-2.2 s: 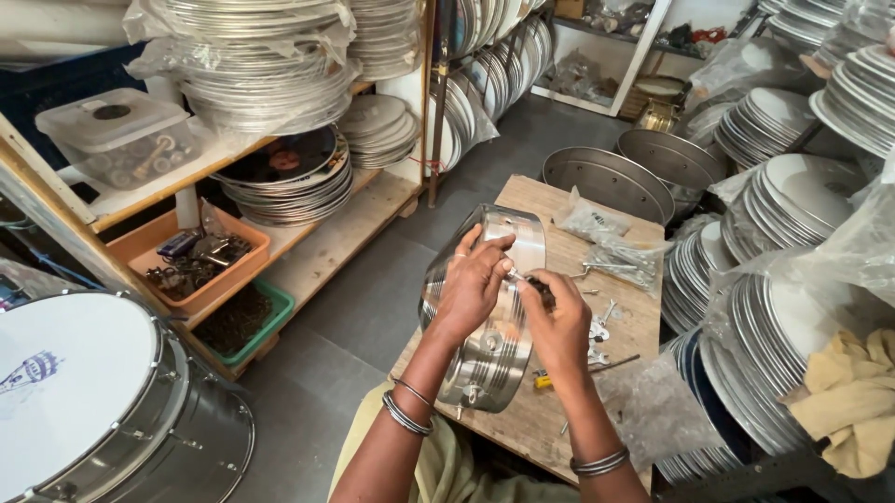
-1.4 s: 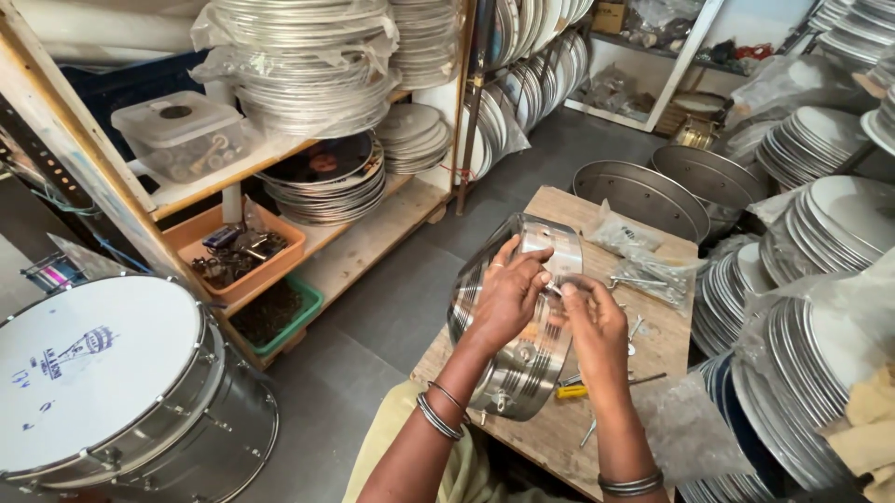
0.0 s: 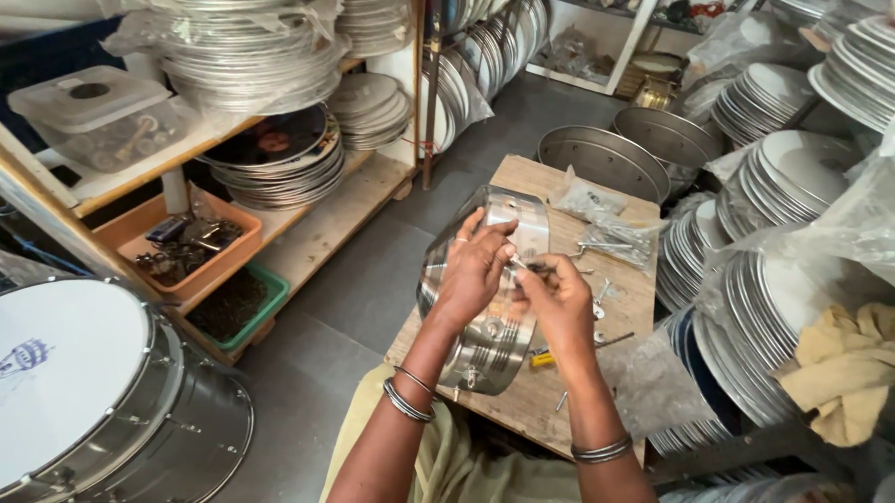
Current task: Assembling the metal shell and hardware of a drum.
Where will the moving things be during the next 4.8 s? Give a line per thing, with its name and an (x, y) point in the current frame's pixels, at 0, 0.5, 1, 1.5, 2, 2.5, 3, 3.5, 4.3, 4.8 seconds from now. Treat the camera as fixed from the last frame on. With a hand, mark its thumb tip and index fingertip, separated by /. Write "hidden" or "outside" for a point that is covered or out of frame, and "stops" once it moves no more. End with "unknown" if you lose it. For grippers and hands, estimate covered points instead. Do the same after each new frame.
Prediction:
chrome drum lug with bolt: (516, 261) (516, 263) (514, 263) (516, 265) (517, 266) (518, 265) (502, 272) (521, 235) (512, 238) (517, 246)
left hand: (514, 246)/(507, 250) (514, 247)/(507, 252) (512, 247)/(506, 251) (513, 247)/(507, 247) (513, 248)/(509, 249) (508, 246)/(508, 240) (495, 252)/(498, 246) (515, 221)/(503, 221) (504, 226)/(492, 224) (512, 231)/(499, 226)
right hand: (524, 274)/(524, 266) (527, 270)/(528, 268) (527, 272)/(521, 272) (535, 268)/(522, 274) (542, 269)/(530, 264) (540, 288)/(532, 280) (531, 278)/(523, 283) (528, 312)/(523, 312) (549, 337)/(512, 336) (671, 316)/(658, 330)

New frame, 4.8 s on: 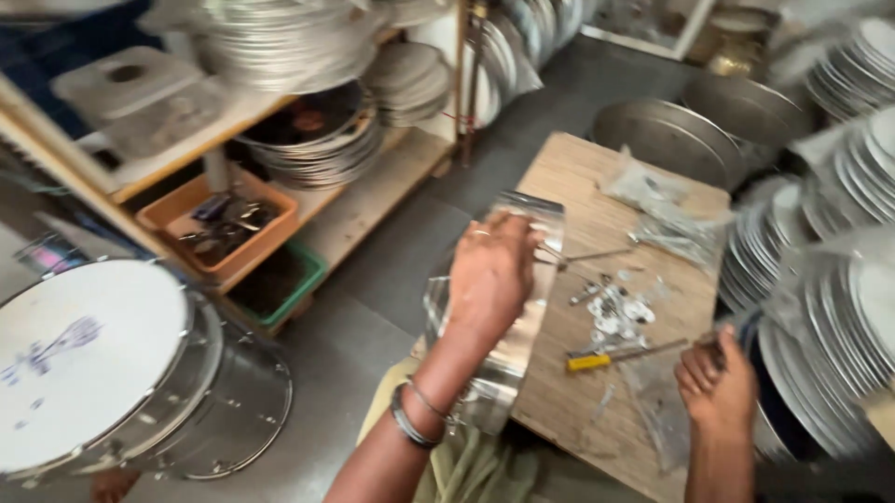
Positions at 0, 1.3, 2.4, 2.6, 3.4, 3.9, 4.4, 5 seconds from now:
chrome drum lug with bolt: (548, 251) (540, 234) (549, 254) (549, 248) (548, 246) (554, 242) (539, 235) (528, 226)
white round washer: hidden hidden (563, 242) (552, 252) (558, 241) (561, 243) (541, 240) hidden
left hand: (543, 235)/(529, 228) (534, 216)/(521, 207) (545, 241)/(542, 232) (544, 239)/(541, 229) (546, 236)/(538, 231) (556, 239)/(545, 237) (546, 226)/(535, 224) (529, 207)/(521, 207)
right hand: (729, 330)/(712, 345) (602, 324)/(603, 330) (574, 257)/(566, 259) (571, 257)/(564, 262) (573, 249)/(568, 256) (580, 248)/(571, 253) (553, 233)/(546, 239) (534, 215)/(545, 224)

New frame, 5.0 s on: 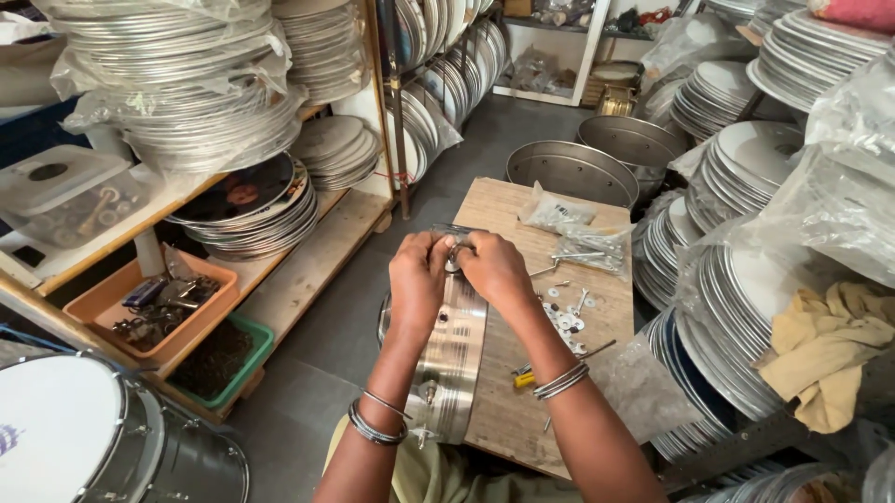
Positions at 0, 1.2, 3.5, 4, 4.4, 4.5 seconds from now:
shiny steel drum shell: (439, 335) (441, 330) hidden hidden (410, 319) (418, 309)
chrome drum lug with bolt: (453, 257) (436, 299) hidden hidden hidden hidden
left hand: (448, 240)/(443, 241) (434, 302)/(433, 293) unknown
right hand: (457, 247)/(469, 254) (463, 277)/(469, 301) unknown

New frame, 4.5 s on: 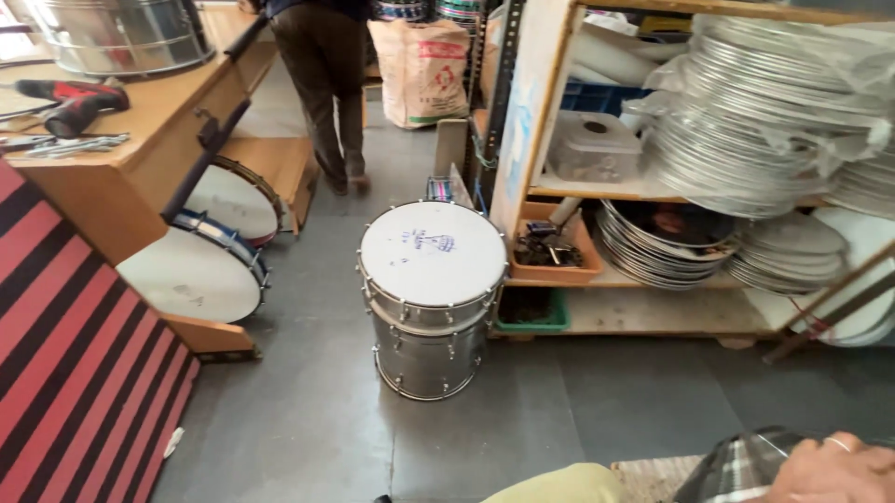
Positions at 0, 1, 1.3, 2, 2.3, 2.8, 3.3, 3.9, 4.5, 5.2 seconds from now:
shiny steel drum shell: (755, 468) outside outside outside outside outside outside outside outside outside
left hand: (880, 500)/(862, 495) outside outside outside outside outside outside outside outside outside
right hand: (820, 445)/(839, 441) outside outside outside outside outside outside outside outside outside

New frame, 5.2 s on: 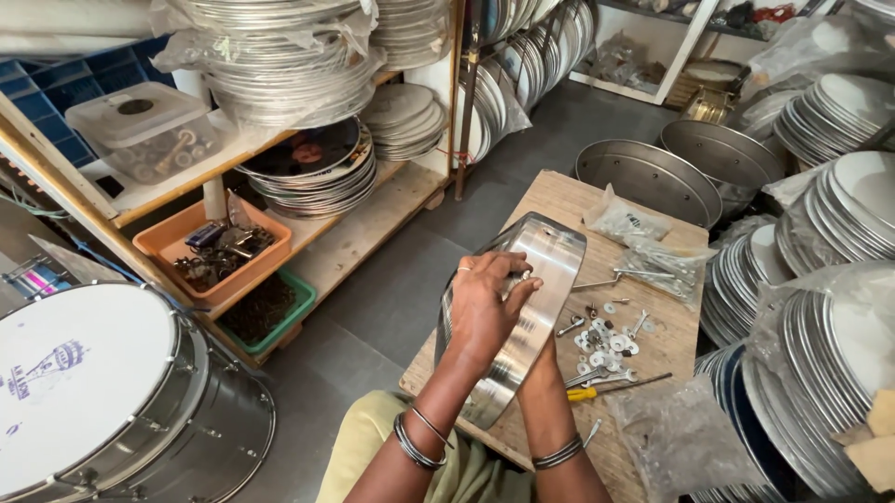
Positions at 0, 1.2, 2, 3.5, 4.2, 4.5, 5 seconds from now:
chrome drum lug with bolt: (522, 275) (518, 268) (519, 263) (520, 266) (513, 262) (520, 266) (504, 281)
left hand: (540, 283)/(524, 269) (534, 276)/(520, 262) (532, 271)/(520, 258) (531, 272)/(521, 260) (523, 270)/(516, 255) (532, 277)/(520, 264) (516, 290)/(504, 273)
right hand: (510, 321)/(511, 292) (497, 321)/(498, 289) (508, 292)/(520, 265) (511, 285)/(521, 255) (491, 314)/(498, 282) (491, 302)/(500, 270) (533, 299)/(523, 280)

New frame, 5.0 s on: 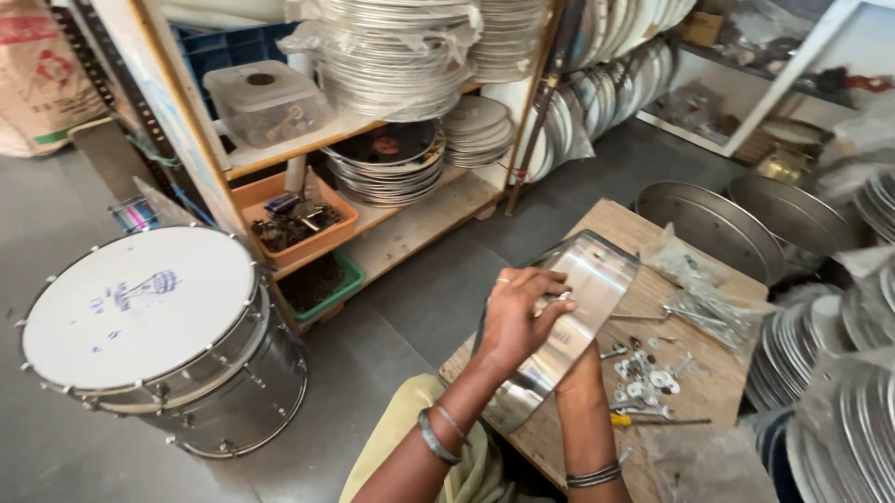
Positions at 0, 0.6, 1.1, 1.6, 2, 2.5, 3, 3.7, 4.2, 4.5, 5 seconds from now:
shiny steel drum shell: (557, 328) (566, 345) (581, 331) (586, 326) (594, 325) (587, 325) (581, 331) (570, 330) stops
chrome drum lug with bolt: (562, 296) (537, 381) hidden hidden hidden hidden hidden hidden hidden hidden hidden
chrome drum lug with bolt: hidden hidden hidden hidden hidden hidden (697, 402) (624, 283) (605, 282) stops
left hand: (574, 306)/(563, 288) (542, 387)/(541, 367) (603, 318)/(611, 284) (601, 290)/(609, 266) (609, 289)/(615, 265) (609, 289)/(615, 264) (595, 285)/(615, 279) (602, 283)/(599, 273) (588, 276)/(588, 269) stops
right hand: (576, 323)/(570, 303) (594, 318)/(584, 299) (616, 329)/(596, 312) (697, 460)/(690, 451) outside/(702, 485) (690, 494)/(684, 493) (693, 405)/(687, 399) (628, 290)/(628, 264) (614, 281)/(627, 261) (608, 281)/(619, 256) (612, 290)/(606, 274)

